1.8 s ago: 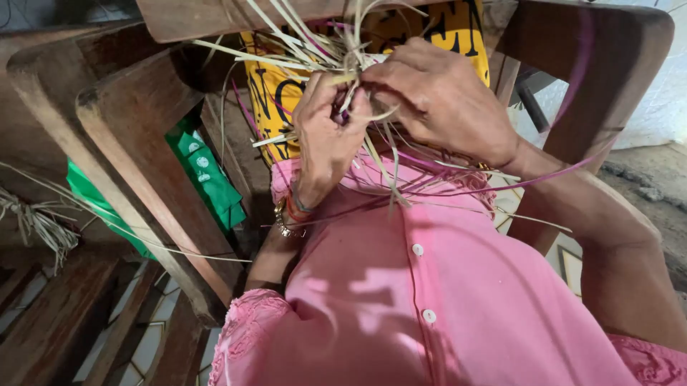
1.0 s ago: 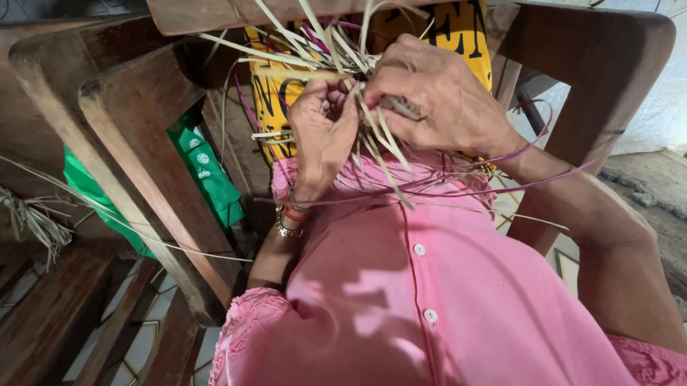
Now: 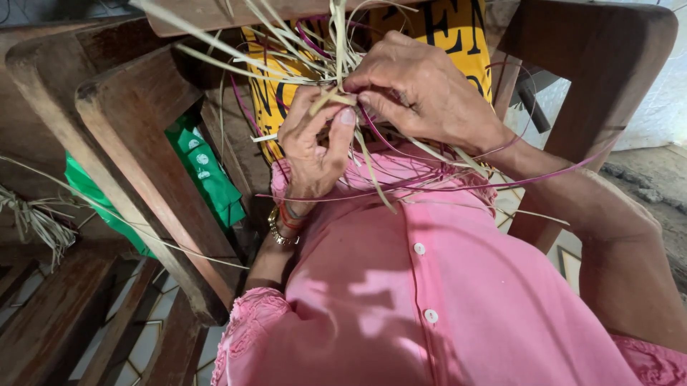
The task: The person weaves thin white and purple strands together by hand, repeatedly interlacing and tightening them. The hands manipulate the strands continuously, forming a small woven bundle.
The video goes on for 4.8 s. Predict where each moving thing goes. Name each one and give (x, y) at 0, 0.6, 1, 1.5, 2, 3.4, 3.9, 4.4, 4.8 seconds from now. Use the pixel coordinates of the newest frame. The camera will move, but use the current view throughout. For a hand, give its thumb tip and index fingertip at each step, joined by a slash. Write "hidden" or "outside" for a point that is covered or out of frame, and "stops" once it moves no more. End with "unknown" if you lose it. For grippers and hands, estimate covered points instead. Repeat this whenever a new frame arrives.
white and purple woven strand bundle: (352, 96) (349, 99) (348, 97) (351, 93) (347, 94) (369, 87) (369, 94) stops
left hand: (347, 110)/(348, 98) (320, 102)/(328, 92) (327, 92)/(335, 111) (345, 89)/(339, 86) (329, 92)/(337, 82) (363, 90)/(362, 86) (358, 83)/(356, 99) (348, 83)/(343, 77) (356, 83)/(351, 78)
right hand: (358, 93)/(349, 87) (348, 94)/(349, 91) (342, 99)/(360, 90) (343, 105)/(356, 99) (345, 103)/(349, 102) (378, 77)/(384, 72) (384, 56)/(414, 72) (380, 54)/(393, 57) (380, 55)/(394, 64)

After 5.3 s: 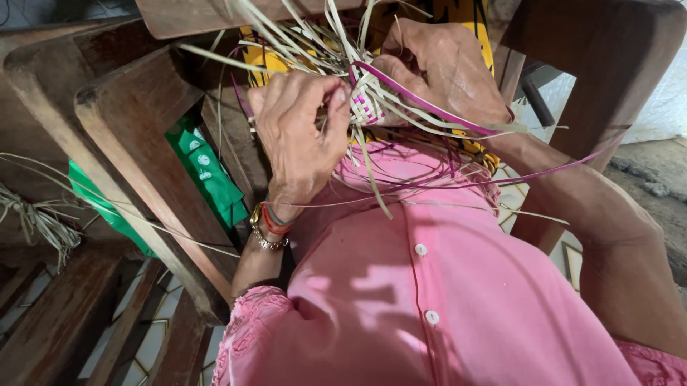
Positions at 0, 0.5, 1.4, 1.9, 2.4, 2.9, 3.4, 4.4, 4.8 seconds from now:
left hand: (342, 90)/(341, 90) (360, 91)/(359, 93) (361, 88)/(360, 89) (362, 97)/(354, 95) (358, 103)/(365, 91) (358, 86)/(364, 98) (359, 97)/(363, 95) (355, 108)/(361, 104) (367, 127)/(367, 111)
right hand: (381, 61)/(390, 63) (375, 55)/(393, 54) (375, 95)/(376, 86) (361, 115)/(361, 97) (372, 90)/(368, 85) (375, 97)/(372, 95) (394, 98)/(396, 104) (386, 102)/(371, 95) (396, 89)/(372, 95)

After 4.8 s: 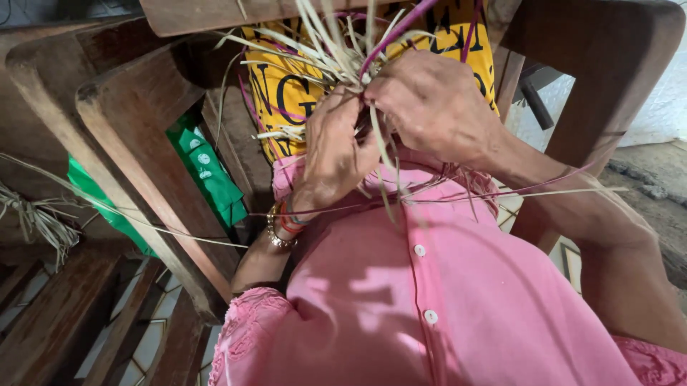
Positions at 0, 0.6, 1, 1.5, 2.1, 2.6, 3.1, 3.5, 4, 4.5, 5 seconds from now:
white and purple woven strand bundle: (369, 92) (375, 92) (372, 86) (374, 65) (365, 70) (361, 56) (340, 67) (339, 70) (337, 74) (336, 86) (351, 92)
left hand: (369, 124)/(369, 109) (369, 107)/(378, 101) (364, 95)/(374, 94) (373, 95)/(360, 61) (364, 87)/(358, 84) (357, 88)/(347, 60) (348, 91)/(333, 48) (339, 92)/(336, 87) (341, 91)/(333, 77) (335, 95)/(334, 87) (331, 91)/(331, 100)
right hand: (398, 85)/(375, 92) (381, 87)/(382, 76) (377, 108)/(379, 101) (376, 102)/(376, 101) (373, 68)/(374, 61) (358, 76)/(356, 40) (350, 86)/(339, 69) (341, 85)/(363, 84) (350, 93)/(344, 83) (340, 112)/(338, 108) (338, 153)/(337, 147)

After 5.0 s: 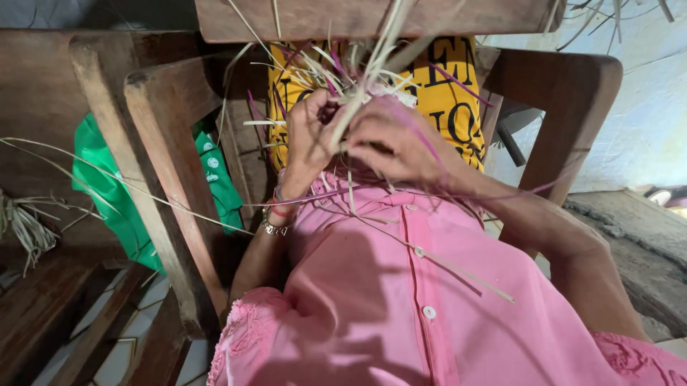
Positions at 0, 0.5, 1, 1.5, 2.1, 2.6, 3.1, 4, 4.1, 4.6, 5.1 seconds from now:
white and purple woven strand bundle: (363, 105) (367, 115) (356, 115) (349, 114) (357, 113) (358, 113) (360, 119) (372, 120) (371, 120) (365, 113) (365, 114)
left hand: (344, 105)/(342, 114) (341, 121)/(344, 123) (342, 121)/(327, 111) (335, 127)/(334, 123) (351, 132)/(357, 121) (350, 128)/(355, 124) (356, 135)/(357, 127) (362, 124)/(358, 136) (363, 125)/(359, 135) (357, 130)/(360, 133) (355, 130)/(354, 140)
right hand: (351, 153)/(350, 148) (367, 92)/(371, 93) (364, 110)/(352, 105) (352, 137)/(342, 119) (355, 122)/(348, 108) (351, 120)/(358, 115) (365, 106)/(371, 108) (380, 103)/(387, 112) (384, 100)/(389, 111) (363, 126)/(358, 121) (373, 115)/(370, 114)

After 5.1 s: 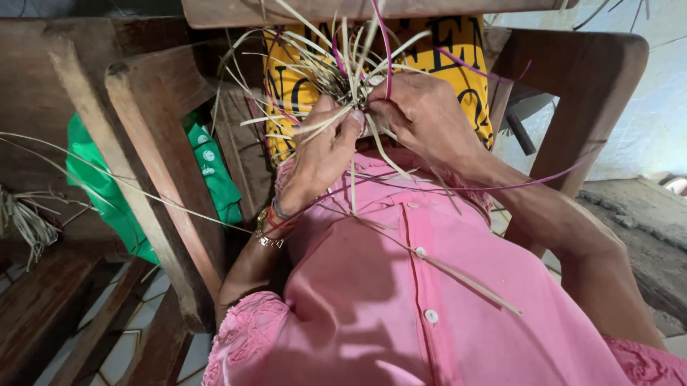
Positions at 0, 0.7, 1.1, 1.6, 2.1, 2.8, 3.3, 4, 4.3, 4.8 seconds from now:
white and purple woven strand bundle: (364, 101) (366, 88) (359, 92) (359, 93) (367, 93) (379, 92) stops
left hand: (354, 119)/(353, 129) (361, 110)/(357, 100) (357, 110)/(354, 101) (349, 118)/(353, 107) (352, 107)/(362, 113) (370, 102)/(375, 103) (364, 102)/(368, 96) (363, 105)/(368, 99) (366, 101)/(372, 97) (365, 101)/(367, 97)
right hand: (373, 102)/(370, 101) (377, 109)/(387, 98) (365, 106)/(365, 97) (360, 112)/(362, 106) (368, 132)/(370, 131) (385, 115)/(390, 106) (397, 110)/(389, 100) (383, 108)/(398, 109) (396, 108)/(398, 99) (387, 119)/(390, 114)

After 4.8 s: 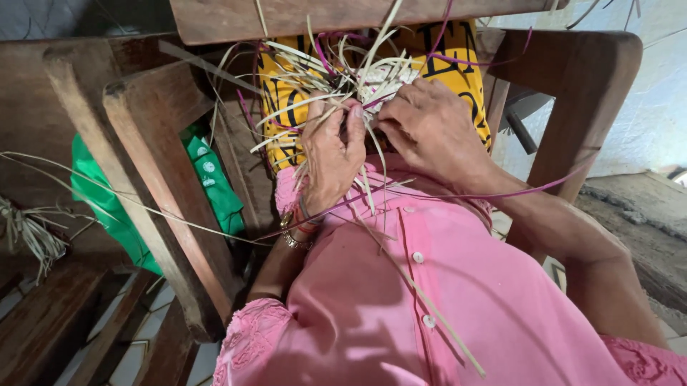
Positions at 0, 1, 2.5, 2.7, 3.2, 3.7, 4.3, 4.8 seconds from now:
white and purple woven strand bundle: (374, 94) (368, 100) (370, 99) (365, 100) stops
left hand: (358, 108)/(359, 104) (354, 115)/(362, 113) (352, 120)/(348, 115) (353, 127)/(361, 125) (327, 134)/(326, 127) (339, 117)/(343, 111) (337, 117)/(346, 110) (362, 126)/(357, 125)
right hand: (381, 125)/(383, 120) (380, 88)/(379, 85) (362, 111)/(366, 114) (358, 112)/(359, 118) (350, 124)/(350, 111) (353, 125)/(353, 113) (361, 125)/(362, 119) (363, 104)/(367, 110)

